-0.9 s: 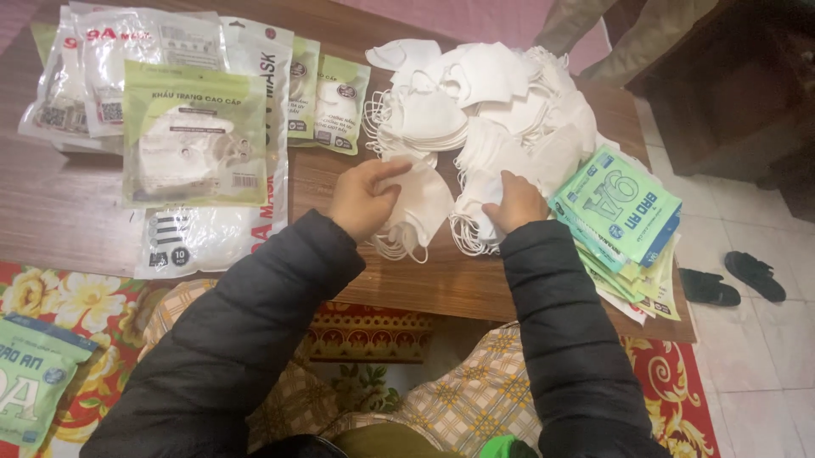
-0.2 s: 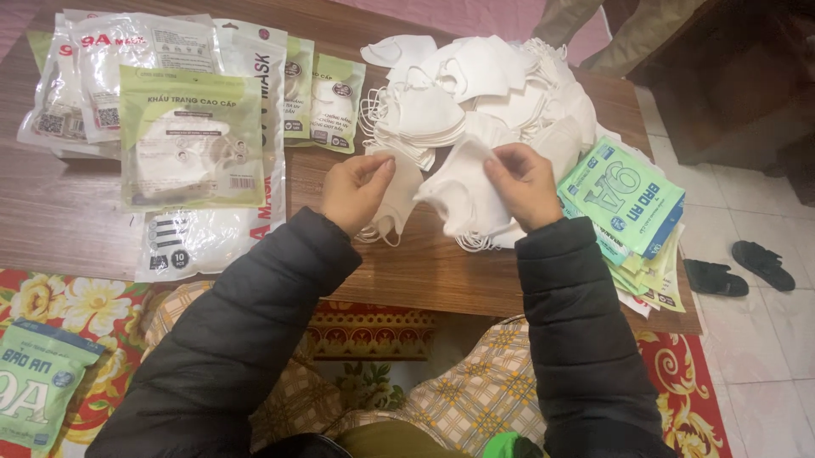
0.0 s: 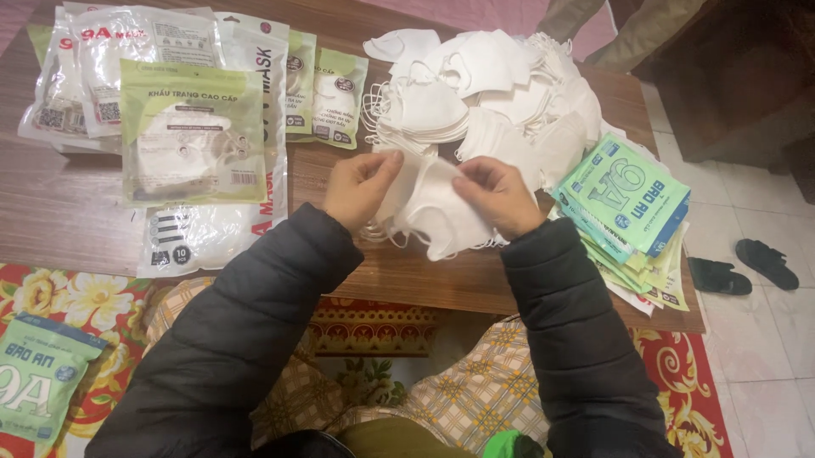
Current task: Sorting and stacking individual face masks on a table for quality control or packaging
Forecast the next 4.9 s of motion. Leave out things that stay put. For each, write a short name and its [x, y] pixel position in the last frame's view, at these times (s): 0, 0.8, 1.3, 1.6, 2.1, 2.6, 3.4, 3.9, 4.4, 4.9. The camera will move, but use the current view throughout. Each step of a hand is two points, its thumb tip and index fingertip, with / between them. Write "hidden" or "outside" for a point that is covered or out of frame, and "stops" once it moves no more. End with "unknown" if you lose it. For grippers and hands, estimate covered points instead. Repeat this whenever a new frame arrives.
stack of white face masks: [395, 197] [401, 224] [397, 220] [404, 228] [422, 218] [403, 219] [410, 213] [412, 225] [412, 227] [418, 223]
white folded face mask: [446, 211] [423, 218] [433, 214] [430, 221] [430, 213] [409, 214] [415, 207] hidden hidden hidden
white folded face mask: hidden hidden hidden hidden [493, 193] [488, 193] [489, 183] [446, 218] [442, 217] [440, 215]
left hand: [404, 157]/[402, 160] [417, 172]/[418, 175] [409, 163]/[413, 170] [425, 181]/[423, 180] [421, 180]/[416, 178] [410, 186]/[396, 182] [398, 171]/[400, 168] [426, 187]/[430, 179] [418, 179]/[424, 175] [426, 190]/[428, 180]
right hand: [452, 182]/[455, 171] [434, 188]/[439, 181] [445, 179]/[448, 171] [438, 186]/[442, 178] [494, 189]/[513, 163] [494, 207]/[514, 173] [514, 166]/[519, 158] [454, 194]/[456, 184] stops

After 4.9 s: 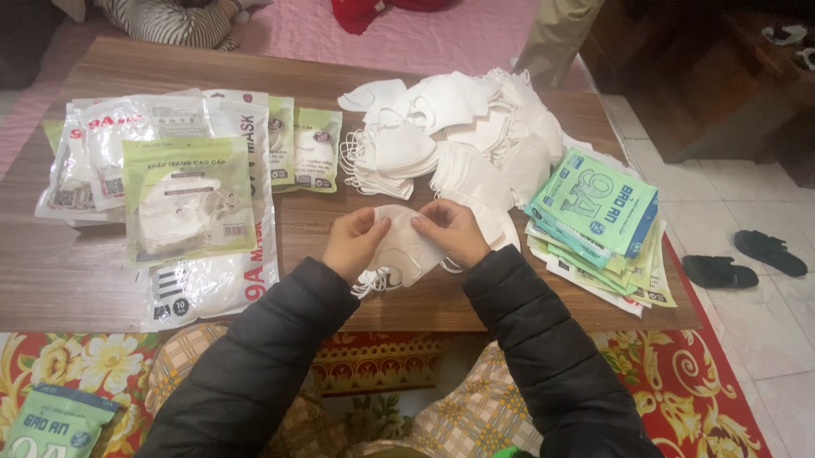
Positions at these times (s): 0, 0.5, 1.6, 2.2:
white folded face mask: hidden [465, 220] [453, 206] [449, 203]
right hand: [413, 224]/[418, 218] [466, 226]/[486, 197] [468, 196]/[470, 190] [465, 195]/[467, 189]

